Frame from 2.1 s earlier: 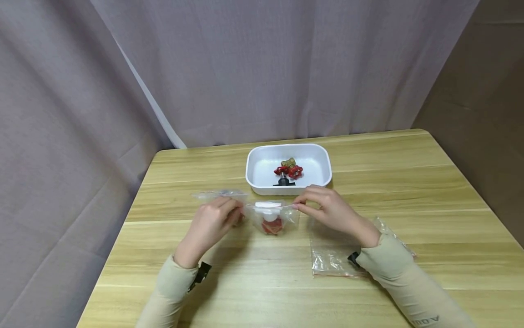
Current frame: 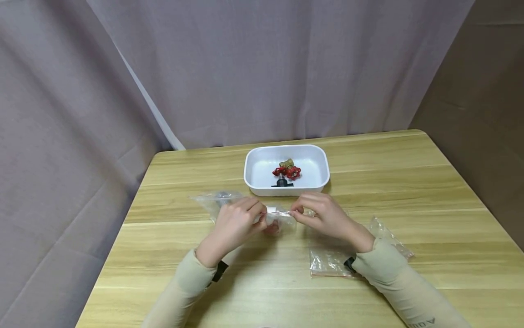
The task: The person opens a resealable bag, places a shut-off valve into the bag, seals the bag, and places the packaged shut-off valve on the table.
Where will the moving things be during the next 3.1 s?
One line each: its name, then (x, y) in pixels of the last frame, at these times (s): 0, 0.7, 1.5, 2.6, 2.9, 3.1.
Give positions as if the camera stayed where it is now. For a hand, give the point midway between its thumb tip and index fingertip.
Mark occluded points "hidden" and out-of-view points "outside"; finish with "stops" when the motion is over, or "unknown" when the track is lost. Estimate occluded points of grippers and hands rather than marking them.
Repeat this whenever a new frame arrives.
left hand: (270, 214) (256, 216) (246, 216) (240, 213) (241, 213) (247, 211)
right hand: (299, 213) (299, 212) (300, 212) (297, 207) (298, 205) (302, 201)

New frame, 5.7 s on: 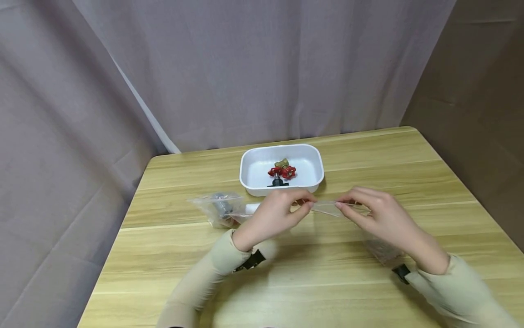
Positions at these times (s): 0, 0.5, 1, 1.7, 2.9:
clear zip bag: (327, 215) (323, 211) (326, 205) (320, 202) (313, 216)
left hand: (323, 203) (326, 209) (325, 224) (319, 197) (309, 201)
right hand: (345, 206) (336, 200) (340, 180) (333, 181) (326, 157)

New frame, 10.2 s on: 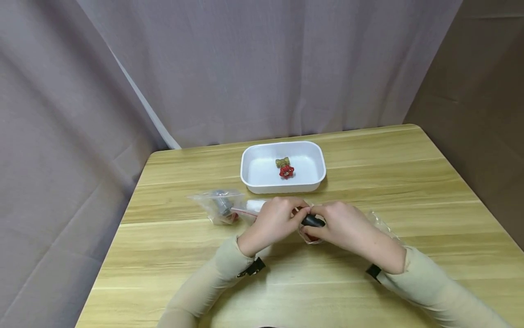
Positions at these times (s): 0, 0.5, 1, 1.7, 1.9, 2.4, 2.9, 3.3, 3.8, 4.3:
clear zip bag: (312, 231) (319, 232) (324, 232) (325, 227) (325, 225) (323, 213) (321, 209) stops
black valve with red handwheel: (313, 225) (320, 225) (324, 225) (325, 226) (326, 227) (323, 217) (321, 212) stops
left hand: (317, 209) (324, 207) (327, 207) (326, 202) (325, 201) (326, 192) (324, 190) (321, 191) (318, 201) (312, 199)
right hand: (313, 222) (321, 221) (325, 221) (343, 231) (346, 229) (348, 223) (348, 216) (353, 210) (354, 208) (356, 204)

